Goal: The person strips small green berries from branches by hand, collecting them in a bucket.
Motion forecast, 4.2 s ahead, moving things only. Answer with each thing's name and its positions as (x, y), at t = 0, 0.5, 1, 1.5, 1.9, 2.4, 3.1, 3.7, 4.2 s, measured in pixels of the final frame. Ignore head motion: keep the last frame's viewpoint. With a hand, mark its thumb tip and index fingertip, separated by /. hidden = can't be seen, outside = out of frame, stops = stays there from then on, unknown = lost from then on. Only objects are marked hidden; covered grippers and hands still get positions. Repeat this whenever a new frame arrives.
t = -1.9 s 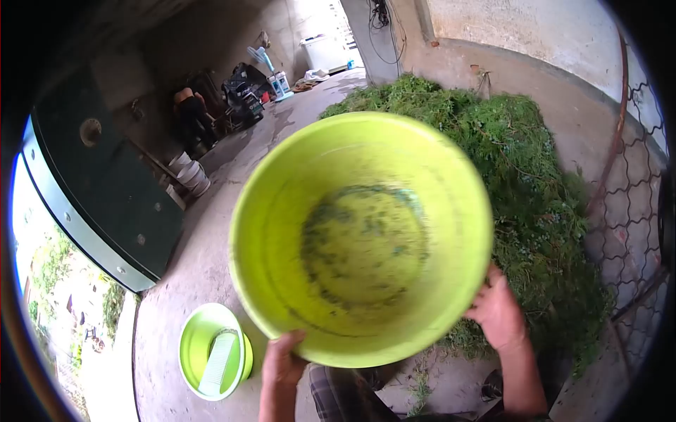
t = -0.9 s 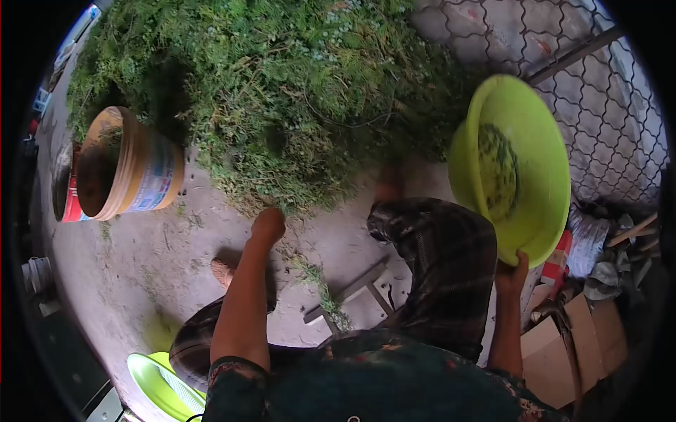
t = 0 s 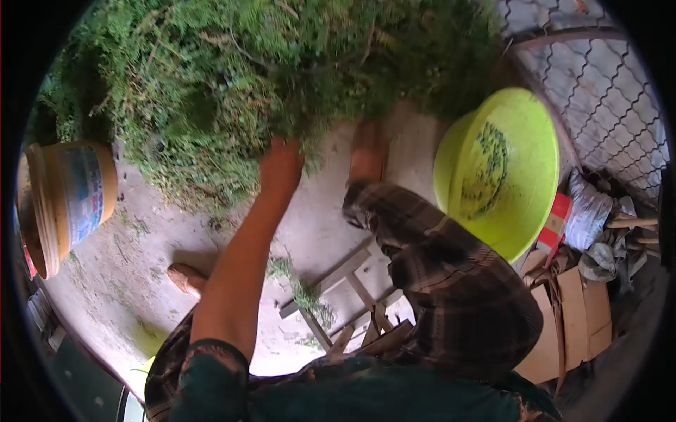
small cypress sprig: hidden (287, 167) (296, 214) (280, 280) (296, 248) (326, 226) (349, 213) hidden hidden
left hand: (295, 152)/(294, 143) (293, 173)/(294, 167) (295, 204)/(296, 203) (285, 271)/(281, 272) (284, 237)/(298, 235) (317, 228)/(321, 199) (357, 218)/(336, 170) (278, 214)/(279, 199) (251, 134)/(242, 130)
right hand: (372, 155)/(371, 155) (356, 154)/(359, 154) (371, 281)/(375, 278) (373, 275)/(377, 273) (409, 234)/(406, 234) (370, 214)/(361, 203) (356, 218)/(354, 214) (306, 196)/(306, 200) (313, 164)/(316, 174)

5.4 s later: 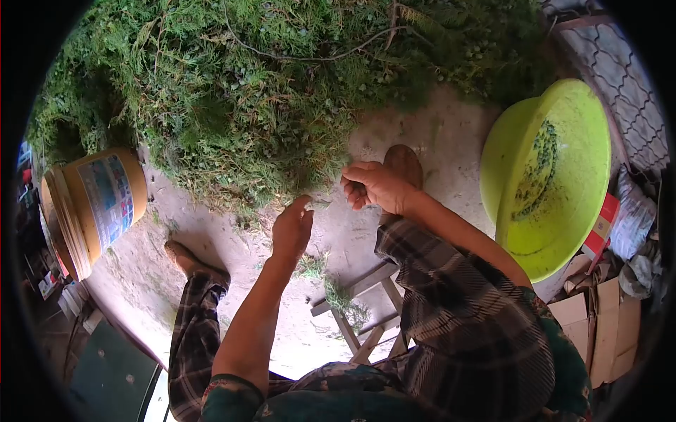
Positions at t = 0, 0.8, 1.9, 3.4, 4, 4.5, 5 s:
small cypress sprig: (309, 205) (314, 194) (321, 191) (315, 178) hidden hidden hidden
handful of green berries: hidden hidden hidden hidden (339, 208) (355, 193) (369, 179)
left hand: (307, 209)/(303, 198) (311, 195)/(316, 184) (317, 193)/(323, 184) (305, 173)/(312, 167) (308, 227)/(308, 216) (299, 227)/(299, 225) (296, 214)/(293, 204)
right hand: (343, 171)/(346, 183) (329, 180)/(326, 179) (338, 182)/(332, 181) (318, 194)/(323, 198) (337, 209)/(335, 219) (346, 172)/(357, 170) (353, 167)/(352, 169)

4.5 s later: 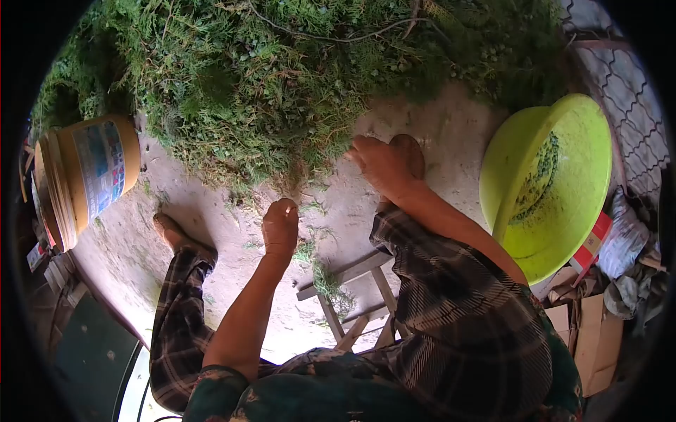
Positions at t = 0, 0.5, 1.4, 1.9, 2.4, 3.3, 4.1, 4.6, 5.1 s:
small cypress sprig: hidden hidden hidden hidden hidden hidden (280, 155) (286, 173) (298, 169)
handful of green berries: (357, 177) (373, 164) hidden hidden (344, 160) hidden hidden hidden hidden
left hand: (294, 208)/(294, 205) (292, 194)/(290, 183) (304, 200)/(302, 194) (285, 175)/(299, 171) (295, 159)/(316, 149) (268, 169)/(269, 161) (278, 166)/(278, 154) (289, 176)/(289, 167) (302, 171)/(304, 171)
right hand: (349, 155)/(360, 154) (358, 150)/(356, 152) (364, 132)/(365, 128) (306, 134)/(309, 125) (339, 131)/(323, 147) (433, 165)/(431, 151) (313, 136)/(312, 133) (295, 172)/(295, 170) (306, 165)/(299, 163)

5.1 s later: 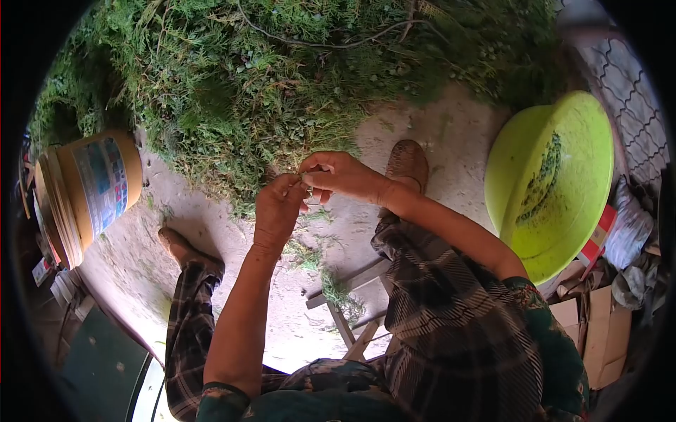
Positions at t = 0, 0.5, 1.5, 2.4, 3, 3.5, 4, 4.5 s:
leafy cypress branch: hidden hidden hidden hidden hidden (260, 189) (254, 179) (275, 186)
handful of green berries: hidden hidden hidden hidden hidden hidden (317, 204) (319, 190)
left hand: (305, 182)/(307, 182) (302, 171)/(308, 173) (319, 248)/(321, 241) (261, 213)/(253, 201) (242, 253)/(243, 246) (252, 218)/(251, 214) (264, 191)/(248, 190) (290, 222)/(286, 219)
right hand: (309, 177)/(302, 175) (321, 176)/(316, 173) (331, 185)/(329, 187) (318, 174)/(326, 179) (286, 205)/(284, 200) (288, 192)/(292, 192) (296, 188)/(310, 205) (302, 170)/(306, 173)

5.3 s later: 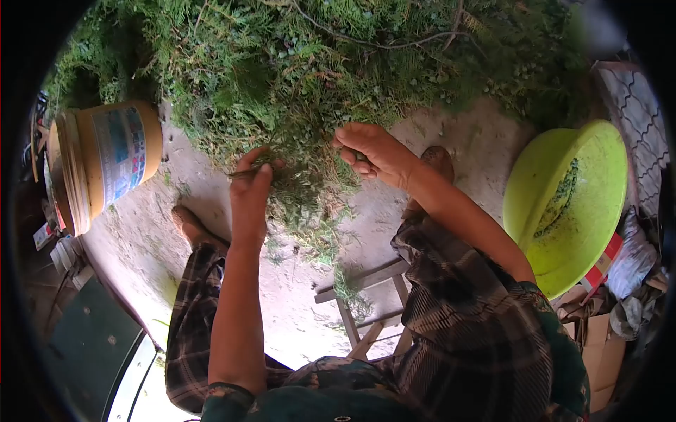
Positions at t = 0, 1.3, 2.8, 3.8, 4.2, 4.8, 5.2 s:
leafy cypress branch: (294, 177) (298, 172) (311, 173) (294, 176) (274, 183) (281, 208) (272, 215)
left hand: (267, 167)/(272, 152) (258, 156)/(270, 147) (243, 136)/(255, 125) (232, 154)/(239, 149) (200, 157)/(208, 150) (226, 164)/(240, 154) (219, 171)/(244, 149)
right hand: (337, 137)/(334, 151) (306, 155)/(296, 145) (328, 139)/(318, 146) (342, 162)/(343, 166) (344, 172)/(346, 185) (352, 107)/(313, 139) (351, 121)/(319, 137)

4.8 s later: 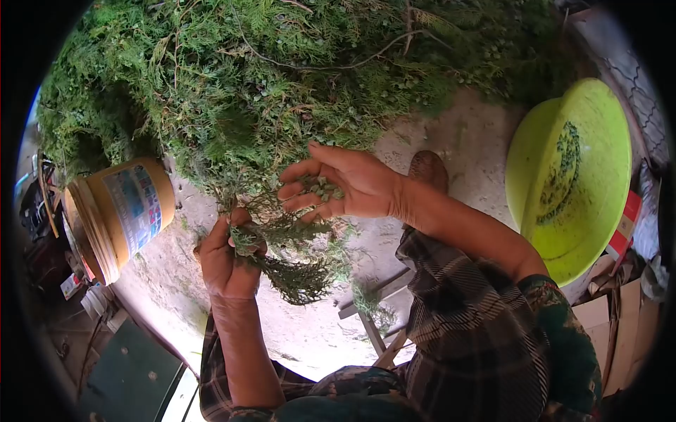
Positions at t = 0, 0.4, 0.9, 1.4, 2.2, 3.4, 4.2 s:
leafy cypress branch: (275, 243) (267, 250) (268, 255) (269, 269) hidden hidden hidden
small cypress sprig: hidden hidden hidden hidden (326, 227) (304, 212) hidden
handful of green berries: (323, 189) (326, 188) (463, 161) (563, 149) hidden hidden hidden
left hand: (221, 213)/(231, 204) (216, 220)/(233, 199) (218, 229)/(238, 211) (221, 246)/(242, 230) (337, 244)/(328, 235) (299, 217)/(303, 219) (298, 202)/(294, 195)
right hand: (315, 142)/(289, 178) (318, 155)/(294, 176) (352, 164)/(351, 170) (573, 166)/(573, 155) (338, 210)/(338, 211) (313, 223)/(318, 219) (341, 188)/(342, 199)

